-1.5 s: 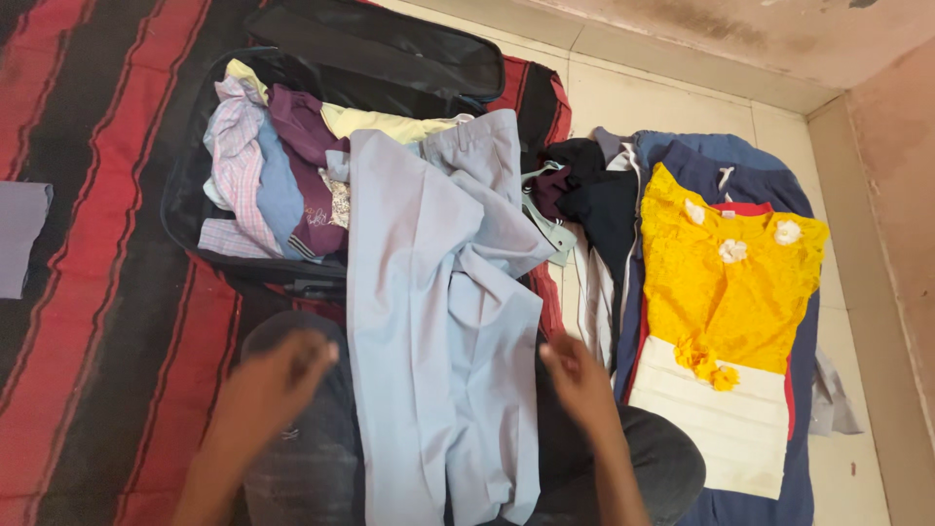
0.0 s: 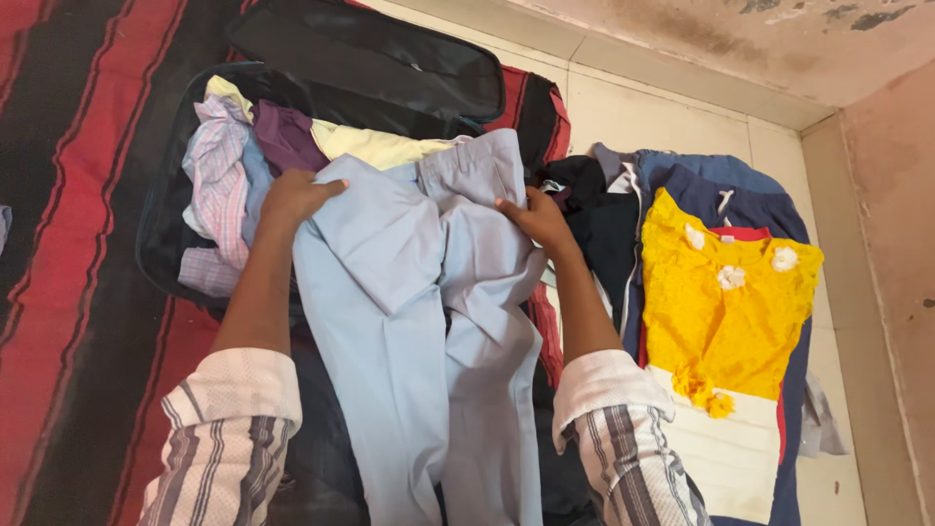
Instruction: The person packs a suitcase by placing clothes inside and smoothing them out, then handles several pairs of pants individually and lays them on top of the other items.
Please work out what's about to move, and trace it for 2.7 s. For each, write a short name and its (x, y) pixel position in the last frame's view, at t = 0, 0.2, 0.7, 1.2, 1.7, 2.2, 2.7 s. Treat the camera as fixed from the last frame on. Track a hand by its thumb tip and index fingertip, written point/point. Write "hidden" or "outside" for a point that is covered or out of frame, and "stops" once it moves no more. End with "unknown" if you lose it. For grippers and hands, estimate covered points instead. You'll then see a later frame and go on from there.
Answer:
light blue-grey trousers: (431, 314) (428, 310) (422, 312) (420, 316) (430, 300) (434, 283) (428, 294)
left hand: (342, 184)/(320, 189) (330, 169)/(335, 167) (297, 166)/(316, 183) (331, 166)/(305, 193) (333, 157)/(342, 153) (322, 157)/(317, 129) (338, 170)/(340, 168)
right hand: (498, 203)/(508, 197) (502, 192)/(501, 182) (494, 185)/(499, 181) (484, 209)/(501, 209) (501, 180)/(500, 175) (530, 152)/(535, 140) (489, 174)/(496, 166)

